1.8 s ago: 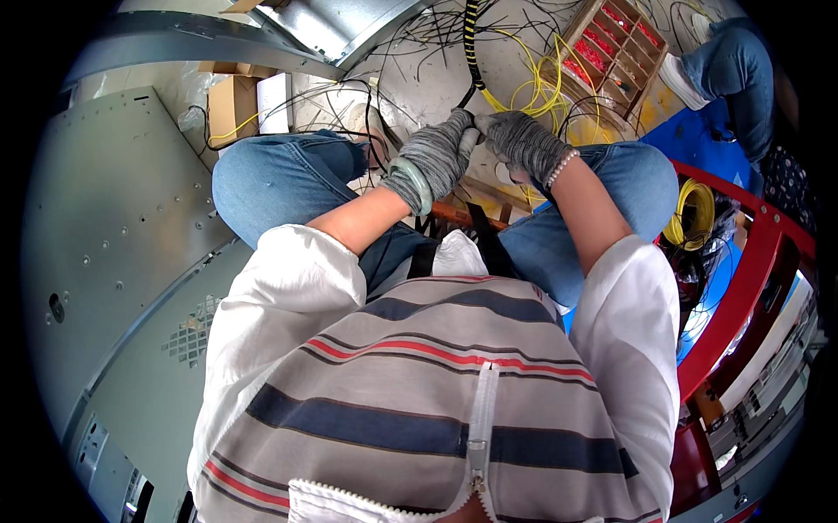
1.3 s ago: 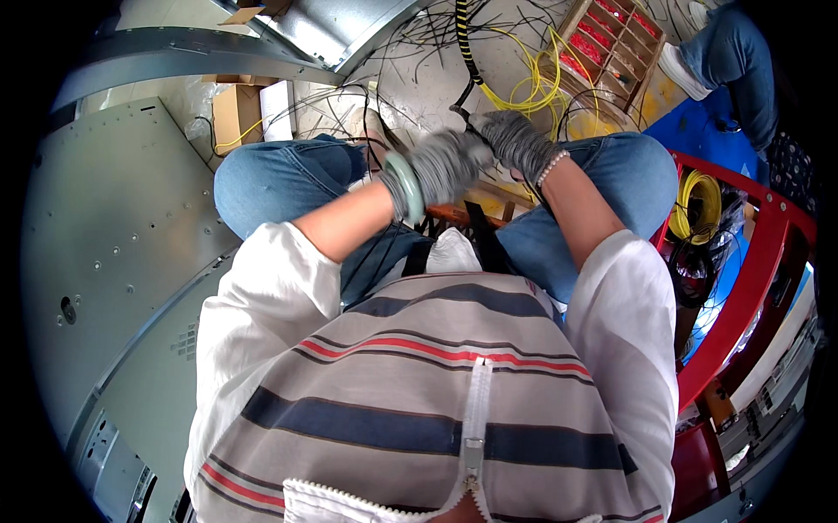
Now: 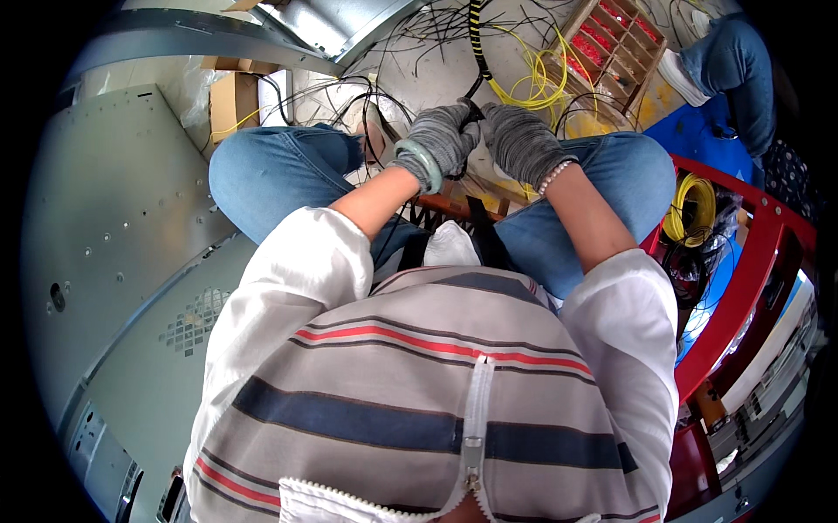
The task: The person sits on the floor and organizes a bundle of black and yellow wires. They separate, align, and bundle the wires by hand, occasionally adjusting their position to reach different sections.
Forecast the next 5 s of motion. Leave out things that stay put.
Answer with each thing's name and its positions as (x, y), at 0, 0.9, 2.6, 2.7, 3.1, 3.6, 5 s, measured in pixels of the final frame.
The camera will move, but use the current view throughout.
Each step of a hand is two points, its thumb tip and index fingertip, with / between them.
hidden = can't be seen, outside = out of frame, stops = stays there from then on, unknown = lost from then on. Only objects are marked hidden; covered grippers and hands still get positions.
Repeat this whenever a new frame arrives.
left hand: (475, 125)/(468, 121) (464, 109)/(459, 115) unknown
right hand: (484, 127)/(491, 120) (479, 121)/(483, 124) (484, 105)/(497, 115) (481, 106)/(496, 115) (492, 115)/(495, 116) (499, 111)/(498, 113) (577, 102)/(577, 83)

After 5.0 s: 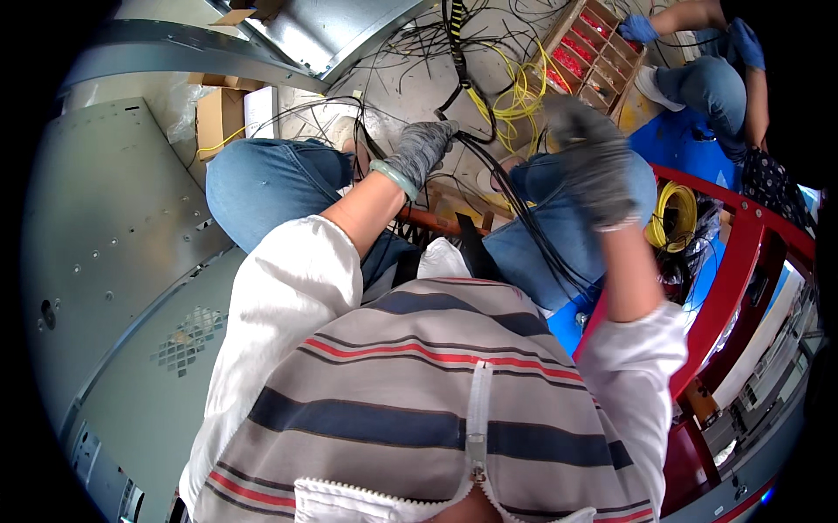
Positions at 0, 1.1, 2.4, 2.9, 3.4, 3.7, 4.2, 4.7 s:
right hand: (562, 122)/(563, 103) (465, 131)/(468, 150) (476, 149)/(495, 140) (489, 135)/(483, 121) (683, 57)/(665, 56) unknown

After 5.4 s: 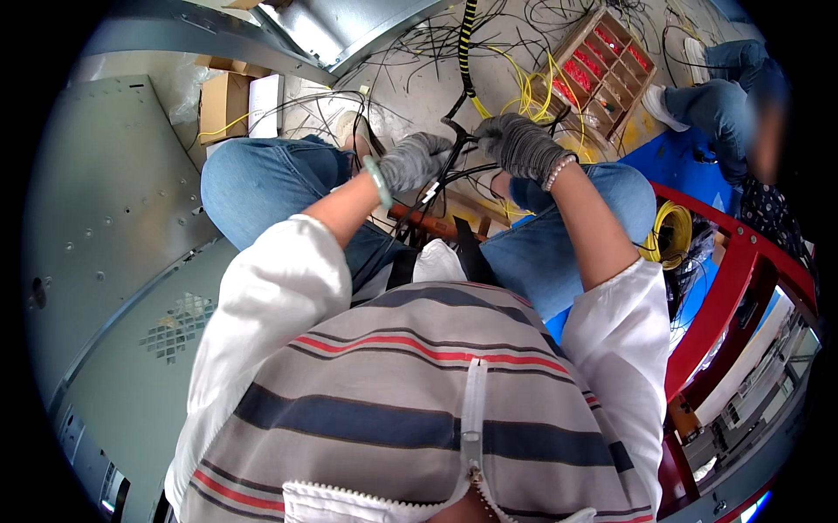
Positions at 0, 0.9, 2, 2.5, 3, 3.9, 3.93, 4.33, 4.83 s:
black and yellow wire bundle: (462, 136) (471, 134) (475, 131) (489, 121) (491, 125) (495, 102) (492, 102) (480, 107) (475, 124)
left hand: (448, 153)/(449, 150) (143, 187)/(144, 150) (448, 172)/(440, 178) (344, 283)/(329, 276) (482, 142)/(480, 144) (259, 58)/(278, 31) (252, 56)/(273, 27) (212, 170)/(210, 148) (473, 139)/(464, 141)
right hand: (487, 141)/(481, 135) (492, 142)/(489, 138) (490, 135)/(486, 135) (500, 122)/(499, 129) (507, 128)/(502, 129) (516, 107)/(509, 105) (512, 106)/(505, 104) (491, 111)/(485, 110) (492, 138)/(488, 135)

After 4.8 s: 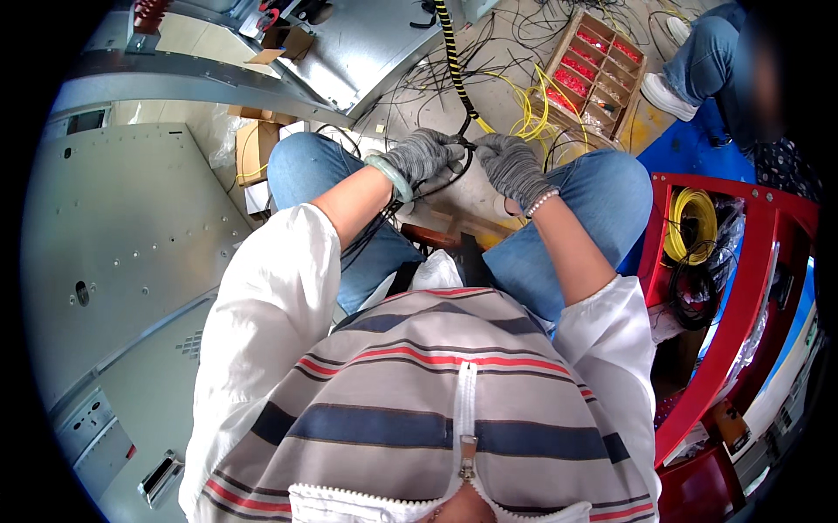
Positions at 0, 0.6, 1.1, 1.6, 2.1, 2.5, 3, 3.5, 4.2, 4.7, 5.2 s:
black and yellow wire bundle: (465, 141) (477, 146) (483, 147) (487, 148) (492, 140) (487, 141) (489, 131) (483, 120) (491, 131) (488, 139) (484, 133)
left hand: (463, 154)/(458, 158) (480, 156)/(483, 158) (483, 154)/(487, 159) (468, 165)/(467, 163) (488, 156)/(478, 153) (479, 139)/(470, 133) (472, 282)/(485, 270) (481, 124)/(477, 137) (488, 137)/(483, 145) (485, 137)/(469, 146) (483, 146)/(471, 153)
right hand: (483, 151)/(481, 150) (494, 154)/(492, 151) (502, 150)/(499, 150) (502, 159)/(502, 154) (469, 182)/(469, 161) (472, 151)/(471, 150) (487, 135)/(486, 140) (557, 187)/(556, 173) (533, 214)/(528, 186) (457, 167)/(453, 170) (454, 167)/(461, 167)

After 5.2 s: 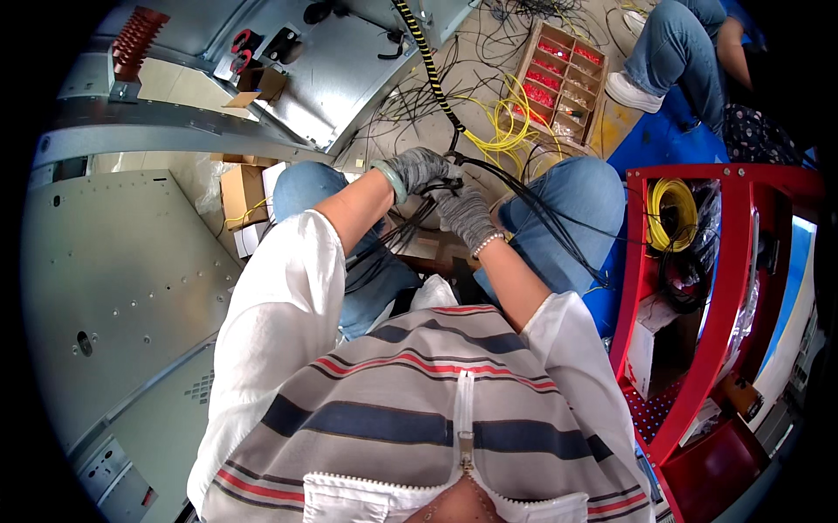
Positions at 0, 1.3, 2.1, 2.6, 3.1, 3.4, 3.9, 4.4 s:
black and yellow wire bundle: (458, 158) (463, 164) (466, 155) (441, 141) (447, 161) (422, 153) (437, 159) (433, 173)
left hand: (459, 171)/(449, 179) (454, 181)/(445, 175) (461, 170)/(451, 179) (448, 151)/(440, 162) (434, 173)/(429, 165) (412, 165)/(410, 158) (423, 180)/(434, 164) (426, 167)/(425, 167)
right hand: (434, 195)/(441, 194) (420, 201)/(415, 202) (532, 179)/(527, 171) (733, 344)/(730, 322) (451, 152)/(444, 141) (439, 214)/(435, 199) (438, 176)/(440, 163) (439, 180)/(440, 168)

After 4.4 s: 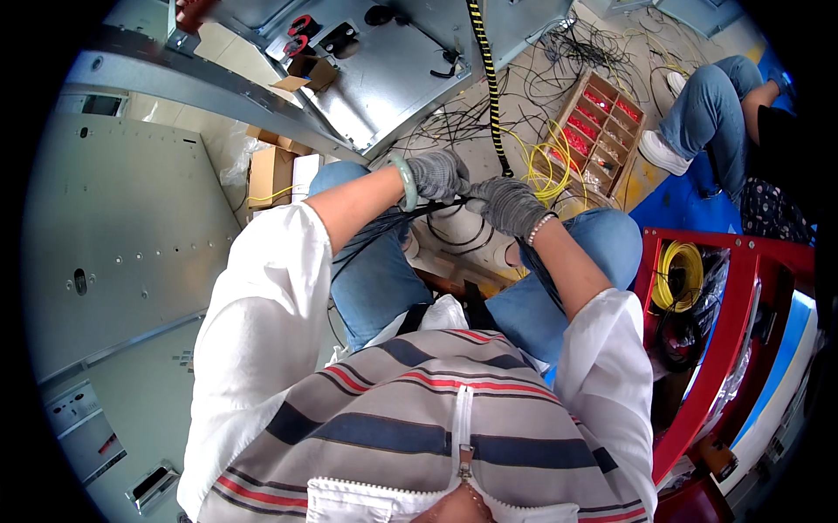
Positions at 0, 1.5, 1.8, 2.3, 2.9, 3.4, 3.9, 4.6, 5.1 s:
black and yellow wire bundle: (469, 197) (478, 159) (462, 148) (454, 143) (489, 112) (501, 146) (500, 165) (509, 154) (501, 172)
left hand: (464, 190)/(462, 190) (466, 164)/(461, 165) (456, 154)/(452, 155) (448, 136)/(442, 128) (487, 115)/(485, 108) (491, 154)/(501, 141) (492, 186)/(495, 191) (510, 156)/(503, 165) (500, 189)/(495, 191)
right hand: (474, 205)/(476, 194) (607, 346)/(598, 320) unknown

